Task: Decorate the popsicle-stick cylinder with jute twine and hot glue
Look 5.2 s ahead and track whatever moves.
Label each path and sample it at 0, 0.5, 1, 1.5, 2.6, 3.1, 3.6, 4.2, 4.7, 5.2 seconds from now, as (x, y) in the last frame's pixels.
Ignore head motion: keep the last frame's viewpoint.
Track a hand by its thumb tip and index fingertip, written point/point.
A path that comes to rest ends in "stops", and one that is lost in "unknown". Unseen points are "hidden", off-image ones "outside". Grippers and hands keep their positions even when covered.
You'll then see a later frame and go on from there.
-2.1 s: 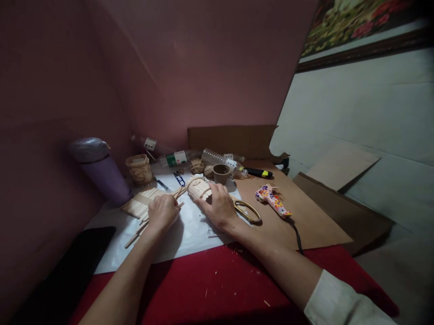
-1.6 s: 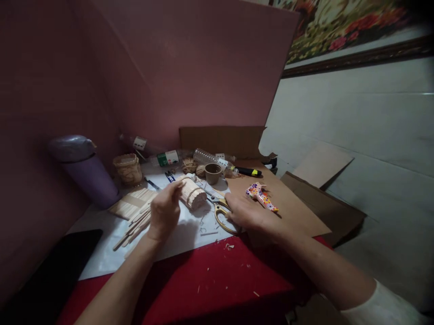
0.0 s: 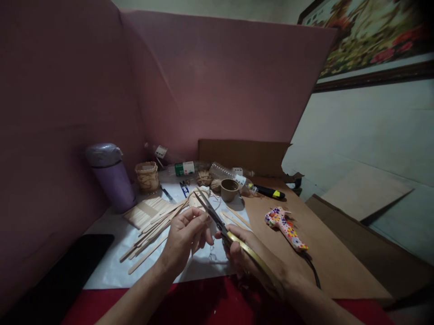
gold-handled scissors: (234, 242) (234, 242) (231, 244) (230, 243) (228, 248) (228, 244) (227, 247) (228, 245) (226, 247) (235, 227)
small wooden stick piece: (206, 214) (203, 208) (204, 214) (205, 216) (206, 215) (206, 215) (207, 216) (207, 217) (209, 221) (194, 202)
left hand: (208, 212)/(206, 222) (206, 208)/(203, 213) (209, 213)/(204, 220) (207, 215)/(205, 222) (208, 215)/(206, 224) (208, 216)/(206, 226) (208, 216)/(206, 223) (209, 217)/(207, 225) (212, 220)/(209, 229) (197, 204)/(194, 213)
right hand: (224, 243)/(227, 247) (219, 246)/(227, 248) (214, 251)/(222, 251) (215, 250)/(221, 252) (208, 260)/(214, 249) (217, 255)/(215, 246) (205, 259)/(211, 243) (214, 262)/(214, 243) (206, 262)/(213, 247) (221, 226)/(223, 229)

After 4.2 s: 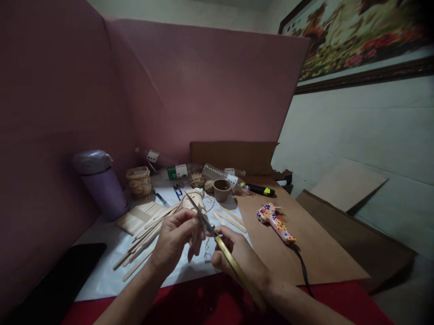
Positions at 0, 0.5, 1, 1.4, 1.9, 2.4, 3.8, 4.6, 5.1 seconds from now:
popsicle-stick cylinder with twine bands: (193, 203) (193, 203) (193, 203) (193, 203) (193, 206) (159, 187) (157, 195) (194, 217) (196, 215)
gold-handled scissors: (220, 243) (219, 241) (227, 225) (230, 231) (221, 245) (224, 250) stops
small wooden stick piece: (199, 218) (201, 221) (186, 203) (180, 206) (166, 201) (148, 195) (156, 200) (178, 207) (194, 211)
left hand: (201, 217)/(200, 225) (204, 220)/(202, 228) (189, 205)/(187, 215) (177, 210)/(180, 216) (204, 208)/(190, 196) (158, 194)/(153, 192) (166, 197)/(162, 195) (203, 218)/(206, 220) (196, 211)/(193, 216)
right hand: (206, 258)/(208, 242) (199, 260)/(206, 246) (213, 225)/(216, 228) (234, 231)/(234, 227) (217, 224)/(218, 224) (208, 199)/(205, 202) (201, 177)/(198, 177) (209, 218)/(214, 219) (210, 209)/(207, 203)

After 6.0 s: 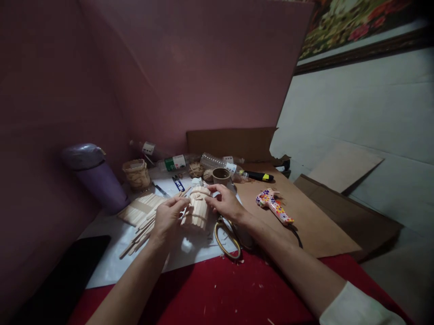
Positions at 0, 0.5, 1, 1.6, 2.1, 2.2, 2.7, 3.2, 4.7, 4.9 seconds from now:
small wooden stick piece: (189, 200) (194, 203) (193, 203) (197, 207) (198, 209) (198, 207) hidden hidden hidden hidden
left hand: (192, 200)/(189, 202) (196, 201)/(191, 204) (195, 201)/(190, 205) (197, 204)/(192, 210) (197, 204)/(192, 210) (196, 202)/(191, 210) (199, 200)/(199, 197) (200, 198)/(199, 196) (197, 200)/(196, 190) (196, 199)/(194, 190)
right hand: (205, 198)/(205, 192) (205, 199)/(207, 194) (203, 203)/(208, 194) (200, 206)/(207, 192) (199, 209)/(207, 194) (199, 209)/(208, 194) (202, 207)/(208, 190) (204, 205)/(208, 183) stops

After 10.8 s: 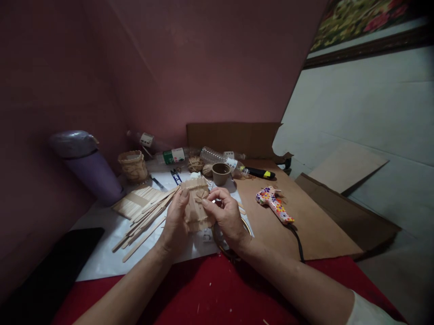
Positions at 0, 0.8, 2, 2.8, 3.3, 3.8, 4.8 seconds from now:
left hand: (190, 189)/(200, 187) (198, 196)/(198, 190) (199, 196)/(196, 187) (192, 190)/(199, 187) (200, 195)/(198, 188) stops

